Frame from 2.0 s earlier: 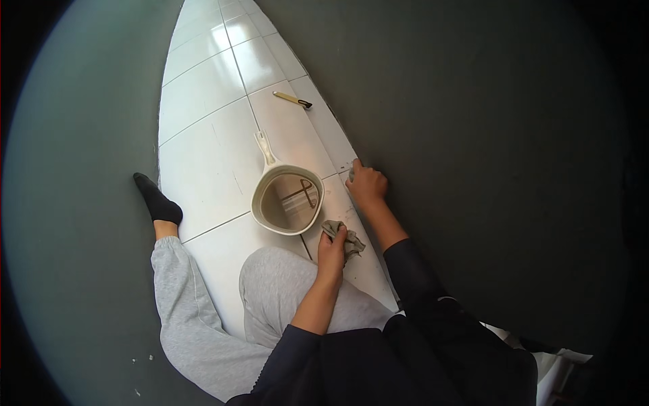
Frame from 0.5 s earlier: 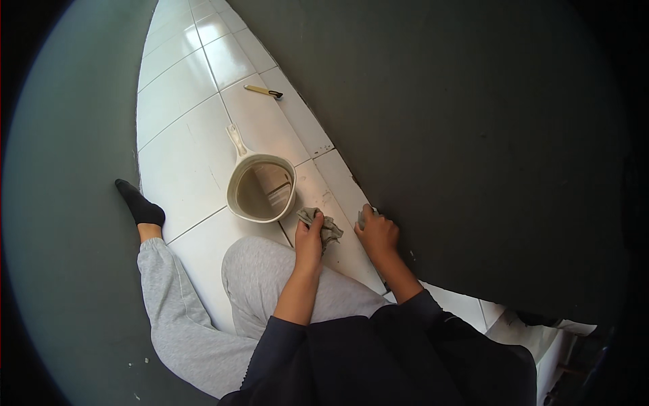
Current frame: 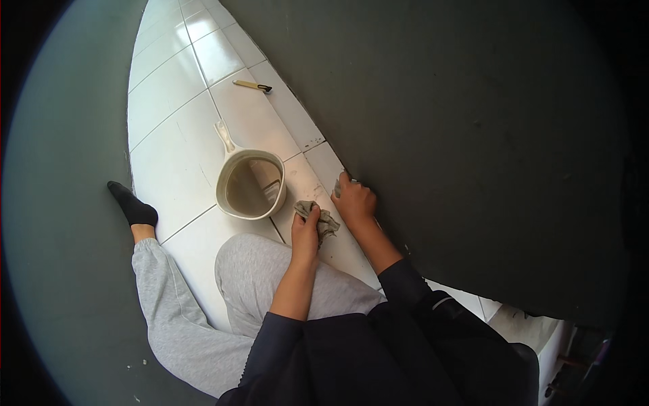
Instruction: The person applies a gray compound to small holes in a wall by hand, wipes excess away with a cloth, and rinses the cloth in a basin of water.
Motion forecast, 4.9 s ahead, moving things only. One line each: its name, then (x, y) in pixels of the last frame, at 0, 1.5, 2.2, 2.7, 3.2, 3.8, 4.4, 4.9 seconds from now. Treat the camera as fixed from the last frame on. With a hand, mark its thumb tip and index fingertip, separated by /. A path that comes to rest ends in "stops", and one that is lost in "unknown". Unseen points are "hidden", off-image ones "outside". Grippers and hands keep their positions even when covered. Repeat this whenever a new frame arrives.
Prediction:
fabric-wrapped scraping block: (339, 187) (348, 197) (349, 198) (359, 209) (384, 253) (353, 213) (331, 188) (372, 252)
left hand: (318, 207)/(320, 205) (311, 204)/(313, 204) (313, 204)/(316, 203) (318, 204)/(319, 204) (315, 206)/(317, 207) (309, 204)/(312, 204) (310, 205)/(312, 204) (334, 214)/(332, 211)
right hand: (335, 194)/(347, 182) (344, 205)/(356, 191) (343, 203)/(356, 193) (351, 216)/(364, 207) (378, 266)/(388, 252) (351, 228)/(353, 211) (332, 200)/(331, 183) (370, 266)/(376, 244)

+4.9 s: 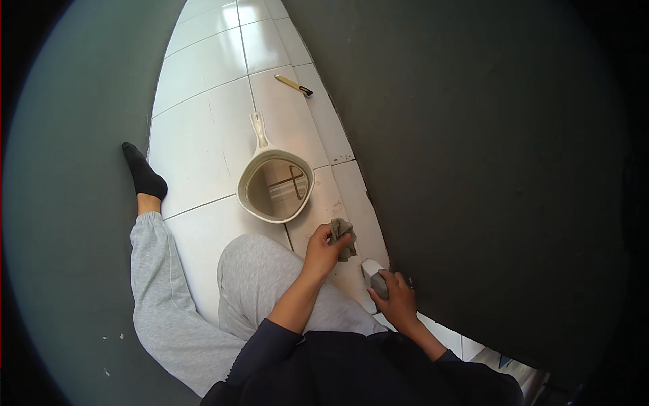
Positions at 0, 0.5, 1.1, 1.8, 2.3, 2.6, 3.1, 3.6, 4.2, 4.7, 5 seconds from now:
gray wiping cloth: (344, 238) (358, 201) (343, 114) (344, 163) (360, 206) (373, 236) (403, 282) (359, 174) (362, 200) (384, 268) (401, 296)
fabric-wrapped scraping block: (376, 278) (359, 268) (355, 264) (389, 260) (417, 216) (419, 212) (418, 213) (424, 212) (421, 209) stops
left hand: (350, 234)/(347, 231) (355, 185)/(345, 189) (342, 120)/(337, 115) (357, 182)/(357, 168) (378, 225)/(377, 210) (392, 255)/(390, 240) (406, 295)/(406, 296) (363, 170)/(361, 165) (373, 221)/(376, 207) (395, 288)/(396, 280) (394, 294)/(399, 294)
right hand: (371, 291)/(381, 272) (356, 282)/(366, 259) (351, 280)/(360, 256) (379, 281)/(401, 252) (414, 236)/(435, 212) (419, 232)/(438, 207) (416, 233)/(438, 208) (420, 230)/(445, 206) (417, 227)/(443, 203) (416, 220)/(440, 197) (415, 225)/(437, 202)

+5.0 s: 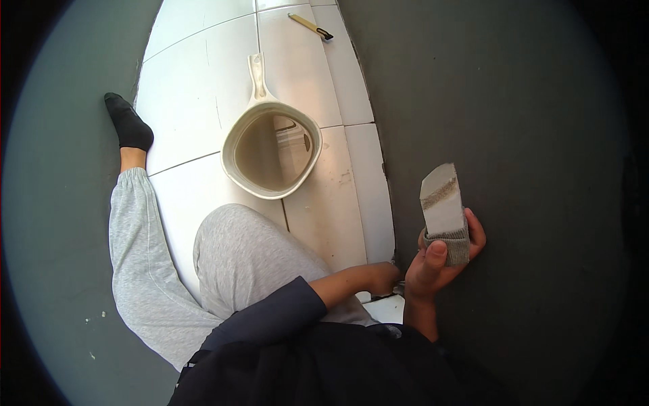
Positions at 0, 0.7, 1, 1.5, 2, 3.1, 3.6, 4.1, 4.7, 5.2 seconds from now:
gray wiping cloth: (396, 289) (273, 133) (292, 138) (279, 133) (287, 133) (284, 126) (285, 120) (288, 126) (256, 98) (234, 79)
fabric-wrapped scraping block: (444, 214) (427, 200) (419, 194) (418, 186) (415, 183) (407, 180) (409, 178) (411, 174) (373, 74) (304, 26)
left hand: (389, 287)/(393, 286) (269, 152)/(275, 142) (287, 148)/(283, 142) (264, 111)/(277, 112) (290, 144)/(282, 122) (284, 130)/(277, 119) (287, 119)/(281, 122) (294, 107)/(285, 134) (284, 116)/(287, 100) (275, 110)/(271, 98)
right hand: (437, 244)/(467, 212) (436, 226)/(447, 190) (428, 217)/(440, 184) (426, 213)/(436, 181) (423, 208)/(432, 179) (419, 206)/(428, 176) (416, 204)/(427, 174) (416, 199)/(432, 170) (361, 92)/(379, 80) (303, 29)/(314, 36)

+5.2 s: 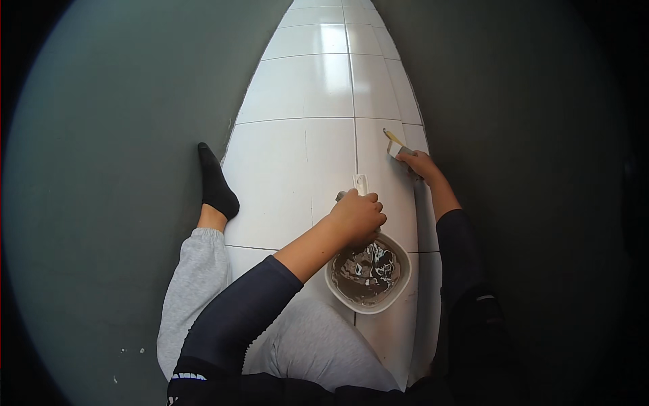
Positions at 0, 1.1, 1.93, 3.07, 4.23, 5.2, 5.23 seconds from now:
cream plastic water dipper: (368, 270) (352, 253) (347, 265) stops
gray wiping cloth: (341, 196) (294, 242) (268, 374) (282, 383) (284, 384) (292, 387) (289, 389)
fabric-wrapped scraping block: (401, 154) (404, 306) (388, 344) stops
yellow utility knife: (393, 140) (427, 286) stops
left hand: (371, 236)/(369, 223) (313, 241)/(297, 243) (266, 356)/(283, 357) (281, 370)/(294, 371) (279, 368)/(293, 369) (290, 375)/(304, 377) (287, 376)/(302, 377)
right hand: (396, 154)/(403, 162) (398, 317)/(409, 307) outside unknown

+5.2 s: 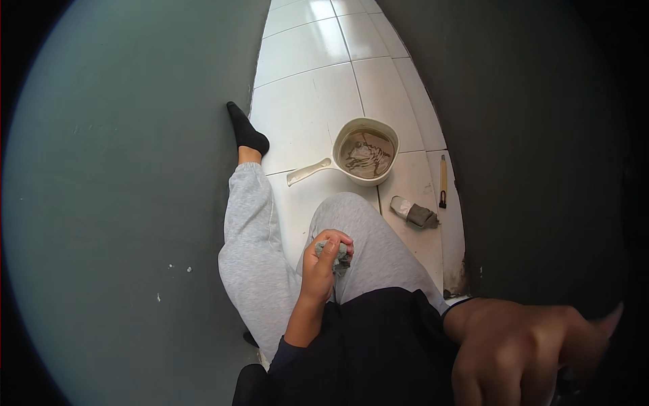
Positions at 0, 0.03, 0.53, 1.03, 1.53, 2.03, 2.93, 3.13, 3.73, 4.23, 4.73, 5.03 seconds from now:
gray wiping cloth: (339, 255) (336, 257) (320, 252) (304, 246) (403, 222) (405, 218) (408, 215) stops
fabric-wrapped scraping block: (414, 212) (414, 212) (410, 211) (453, 203) (437, 222) (423, 166) (430, 205) (421, 170) (422, 175) (426, 205) (425, 195) (421, 178)

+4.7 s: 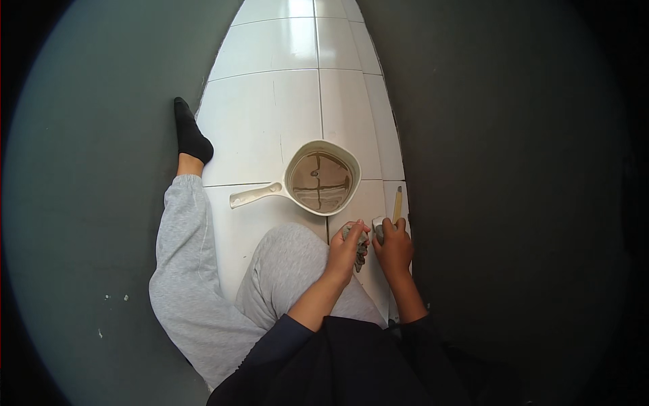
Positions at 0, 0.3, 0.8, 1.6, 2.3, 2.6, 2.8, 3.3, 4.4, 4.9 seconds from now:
cream plastic water dipper: (321, 178) (321, 178) (321, 178) (321, 178) (321, 178) (321, 178) (321, 179) (320, 176) (313, 165) (313, 165)
gray wiping cloth: (361, 248) (365, 248) (364, 250) (366, 250) (364, 249) (357, 244) (353, 240) (342, 223) (252, 209) (228, 206)
fabric-wrapped scraping block: (379, 227) (377, 209) (380, 234) (382, 208) (374, 201) (377, 209) (377, 235) (372, 240) (359, 245) (365, 245)
left hand: (359, 220)/(367, 231) (365, 222)/(373, 232) (363, 224)/(371, 235) (368, 223)/(374, 234) (366, 222)/(372, 233) (346, 211)/(343, 216) (336, 208)/(328, 210) (332, 204)/(333, 196) (253, 200)/(257, 195) (229, 197)/(222, 196)
right hand: (377, 235)/(385, 221) (374, 219)/(384, 206) (378, 242)/(386, 229) (382, 215)/(391, 203) (374, 209)/(382, 198) (374, 218)/(381, 204) (374, 247)/(381, 233) (370, 251)/(378, 239) (356, 253)/(366, 244) (362, 252)/(372, 244)

